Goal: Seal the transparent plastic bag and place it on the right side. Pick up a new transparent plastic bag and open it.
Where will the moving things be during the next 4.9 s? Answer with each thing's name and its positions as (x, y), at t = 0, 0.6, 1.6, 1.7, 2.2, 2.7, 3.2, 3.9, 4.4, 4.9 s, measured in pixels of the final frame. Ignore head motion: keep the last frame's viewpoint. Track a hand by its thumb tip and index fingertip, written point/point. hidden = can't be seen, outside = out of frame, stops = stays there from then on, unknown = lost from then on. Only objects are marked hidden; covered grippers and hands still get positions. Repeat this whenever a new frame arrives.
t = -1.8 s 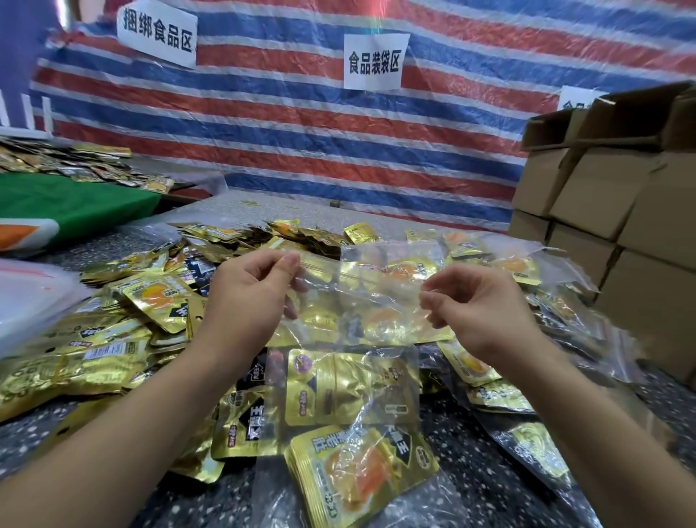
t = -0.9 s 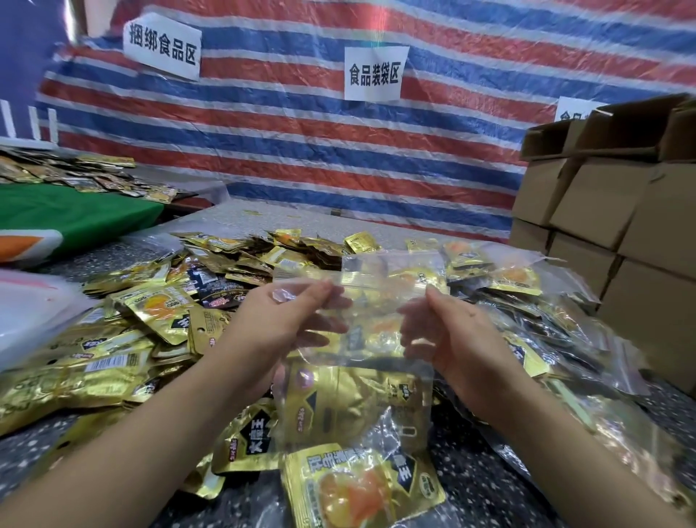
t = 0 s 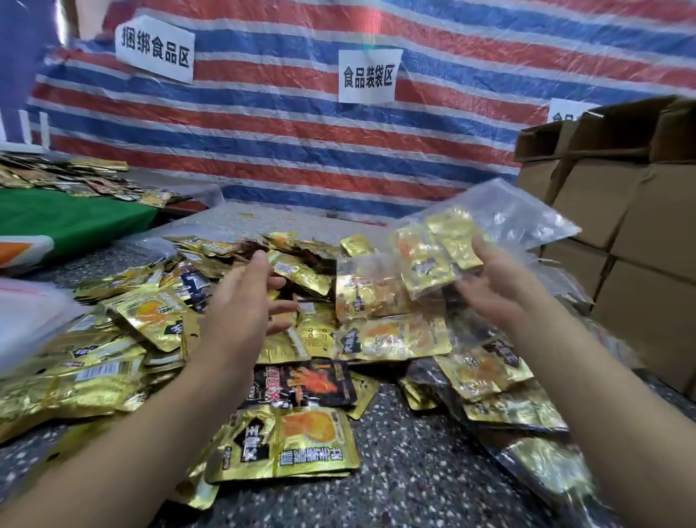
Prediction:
clear zip bag of gold snack packets: (473, 234) (442, 263) (412, 253) stops
clear zip bag: hidden hidden hidden hidden hidden hidden hidden (6, 389) (290, 335) (297, 341)
left hand: (255, 248)/(277, 266) (292, 284)/(303, 292) (299, 283)/(309, 339) (302, 285)/(313, 339) (310, 284)/(308, 348) (95, 294)/(52, 295) (25, 337)/outside (60, 264)/(46, 299) (365, 347)/(361, 363) (376, 373)/(391, 385)
right hand: (464, 236)/(449, 243) (434, 272)/(413, 278) (413, 264)/(404, 287) (403, 271)/(395, 291) (376, 314)/(365, 338) (348, 340)/(346, 358) (333, 346)/(326, 369) (329, 351)/(322, 382) (416, 307)/(370, 344) (400, 333)/(386, 347)

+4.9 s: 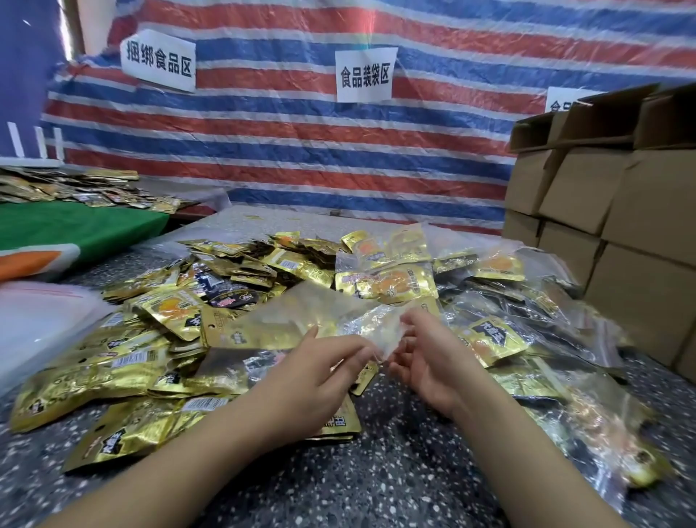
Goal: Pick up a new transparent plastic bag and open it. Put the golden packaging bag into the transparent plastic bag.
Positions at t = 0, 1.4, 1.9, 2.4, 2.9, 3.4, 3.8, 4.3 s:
clear zip bag: (302, 327) (401, 318) (404, 328) (402, 358) (391, 357) (379, 408) (381, 424) (371, 429)
gold snack packet bundle: (250, 330) (250, 330) (250, 330) (250, 330) (250, 330) (250, 330) (250, 330) (224, 310)
left hand: (371, 349)/(386, 361) (362, 356)/(348, 354) (355, 350)/(358, 365) (332, 309)/(341, 284) (361, 348)/(340, 360) (317, 332)/(307, 363) (332, 350)/(329, 372) (334, 353)/(314, 379)
right hand: (394, 317)/(383, 331) (348, 327)/(341, 345) (349, 328)/(352, 346) (405, 312)/(428, 335) (419, 315)/(434, 323) (401, 267)/(395, 282) (273, 318)/(268, 308) (266, 331)/(272, 315)

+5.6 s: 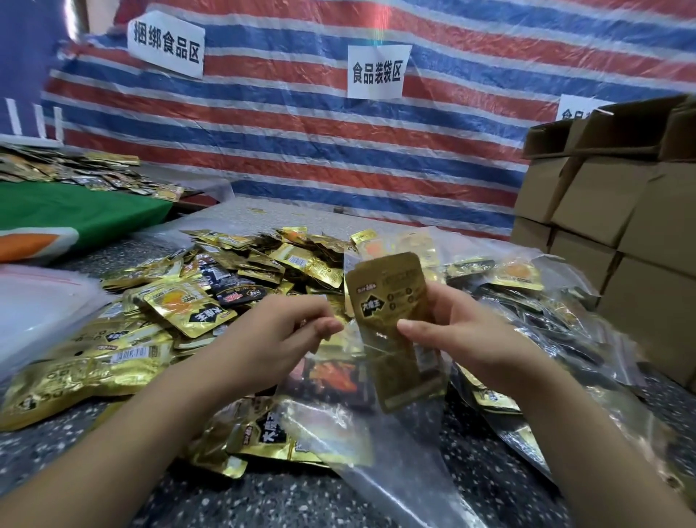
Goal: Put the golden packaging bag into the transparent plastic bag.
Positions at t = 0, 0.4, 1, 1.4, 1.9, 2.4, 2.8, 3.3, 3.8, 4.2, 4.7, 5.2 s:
clear zip bag: (375, 425) (374, 426) (381, 421) (381, 421) (382, 412) (392, 384) (389, 382) (378, 399) (369, 413) (367, 410) (372, 403) (376, 408)
gold snack packet bundle: (395, 330) (392, 345) (407, 351) (403, 380) (403, 380) (431, 419) (429, 422) (375, 440) (366, 435) (354, 436) (381, 444) (430, 446)
black snack packet bundle: (326, 379) (326, 379) (326, 379) (326, 379) (326, 379) (326, 379) (326, 379) (326, 379) (339, 366) (338, 360) (442, 262) (468, 274)
left hand: (342, 320)/(325, 341) (350, 324)/(342, 320) (340, 306)/(355, 333) (354, 308)/(369, 327) (352, 315)/(353, 344) (372, 315)/(386, 339) (352, 296)/(374, 319) (349, 313)/(358, 336) (343, 306)/(358, 336) (339, 288)/(357, 331) (333, 299)/(348, 319) (353, 314)/(360, 327)
right hand: (398, 327)/(381, 301) (388, 342)/(374, 323) (397, 345)/(382, 329) (378, 366)/(378, 356) (375, 347)/(371, 354) (405, 274)/(409, 290) (400, 279)/(401, 288) (388, 267)/(382, 294) (336, 359)/(322, 349) (336, 364)/(328, 358) (437, 264)/(431, 246) (460, 281)/(444, 261)

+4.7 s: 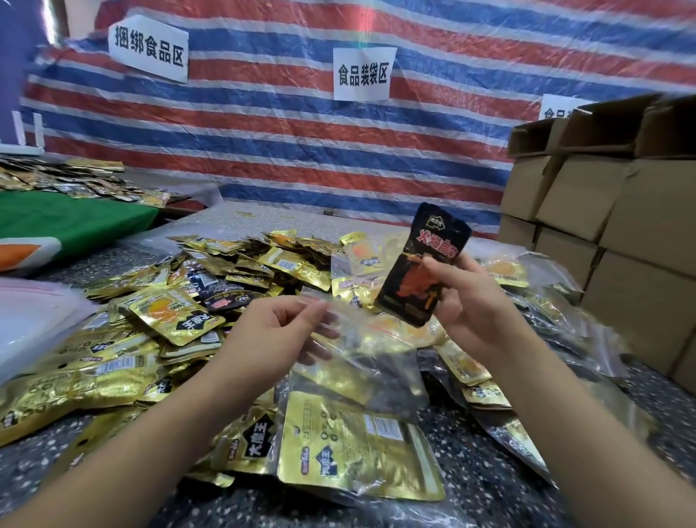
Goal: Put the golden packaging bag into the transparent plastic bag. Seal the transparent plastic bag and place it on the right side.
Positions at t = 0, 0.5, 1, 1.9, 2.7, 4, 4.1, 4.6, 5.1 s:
clear zip bag: (362, 405) (365, 411) (366, 412) (367, 414) (354, 403) (374, 389) (373, 390) stops
gold snack packet bundle: (359, 449) (359, 449) (361, 448) (366, 448) (352, 441) (380, 453) stops
black snack packet bundle: (423, 265) (441, 276) (429, 289) (395, 349) (355, 365) (383, 401) (385, 402) (384, 401) (379, 396)
left hand: (321, 302)/(336, 322) (340, 318)/(348, 330) (340, 317)/(349, 327) (337, 306)/(355, 324) (312, 281)/(344, 304) (335, 307)/(347, 316) (331, 301)/(344, 308) (330, 298)/(347, 303) (327, 295)/(339, 311)
right hand: (422, 265)/(417, 247) (445, 282)/(430, 262) (424, 301)/(419, 270) (389, 337)/(379, 336) (363, 338)/(375, 338) (399, 318)/(402, 331) (391, 314)/(404, 330) (338, 298)/(340, 287) (326, 298)/(335, 308)

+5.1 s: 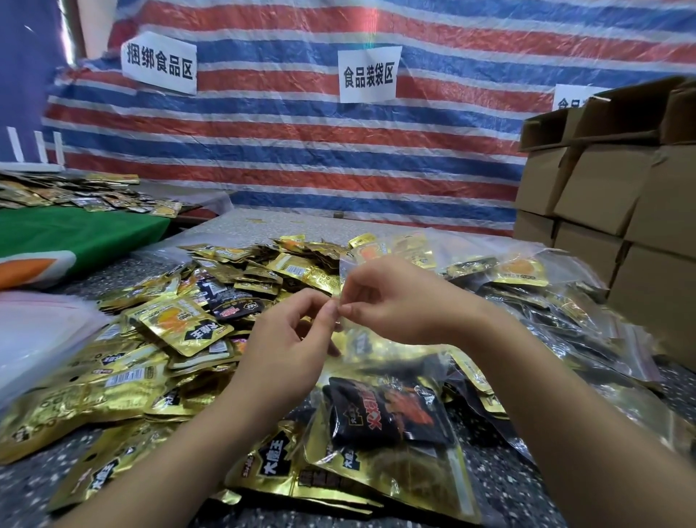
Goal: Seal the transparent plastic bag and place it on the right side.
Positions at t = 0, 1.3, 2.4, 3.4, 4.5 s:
clear zip bag: (386, 406) (386, 401) (383, 400) (387, 403) (370, 358)
gold snack packet bundle: (391, 468) (390, 466) (387, 467) (389, 470) (388, 411)
black snack packet bundle: (388, 414) (387, 412) (383, 412) (386, 413) (372, 355)
left hand: (334, 302)/(347, 319) (330, 295)/(343, 315) (320, 289)/(336, 310) (352, 306)/(345, 322) (340, 306)/(344, 314)
right hand: (333, 305)/(343, 315) (351, 307)/(359, 314) (439, 323)/(441, 331) (446, 318)/(450, 334) (401, 359)/(394, 350)

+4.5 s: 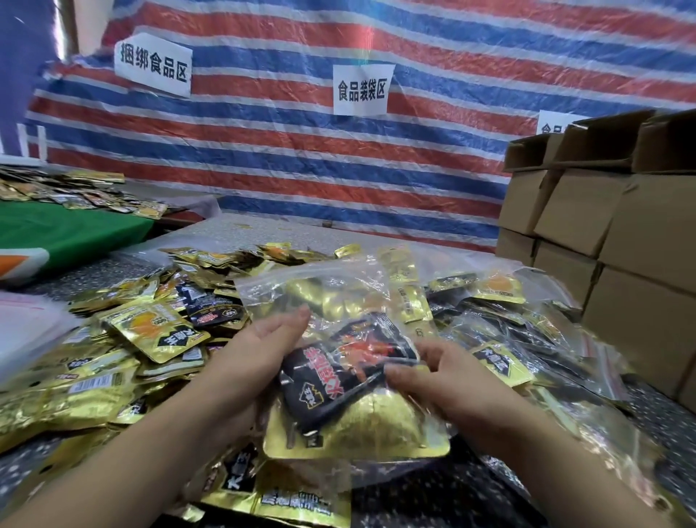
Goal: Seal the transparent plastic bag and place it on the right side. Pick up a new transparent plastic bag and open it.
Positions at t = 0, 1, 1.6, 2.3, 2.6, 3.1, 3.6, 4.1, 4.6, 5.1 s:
clear zip bag: (346, 370) (360, 362) (441, 216) (427, 282) stops
gold snack packet bundle: (361, 425) (364, 394) (423, 217) (422, 288) (418, 295) stops
black snack packet bundle: (348, 367) (358, 318) (401, 280) (432, 255) stops
empty clear zip bag: hidden hidden hidden hidden hidden hidden hidden hidden outside (106, 341)
left hand: (318, 317)/(323, 324) (327, 348)/(328, 315) (329, 322)/(322, 309) (327, 333)/(327, 328) (312, 338)/(321, 340) (303, 321)/(309, 346) (107, 265)/(75, 277) (20, 339)/(1, 357) (3, 350)/(6, 364) (223, 273)/(214, 281)
right hand: (377, 371)/(370, 362) (379, 347)/(388, 374) (458, 201)/(449, 192) (464, 259)/(490, 264) (451, 270)/(454, 284) (359, 354)/(385, 394) (349, 369)/(376, 412) (345, 372)/(375, 414) (346, 374)/(375, 415) (343, 368)/(372, 408)

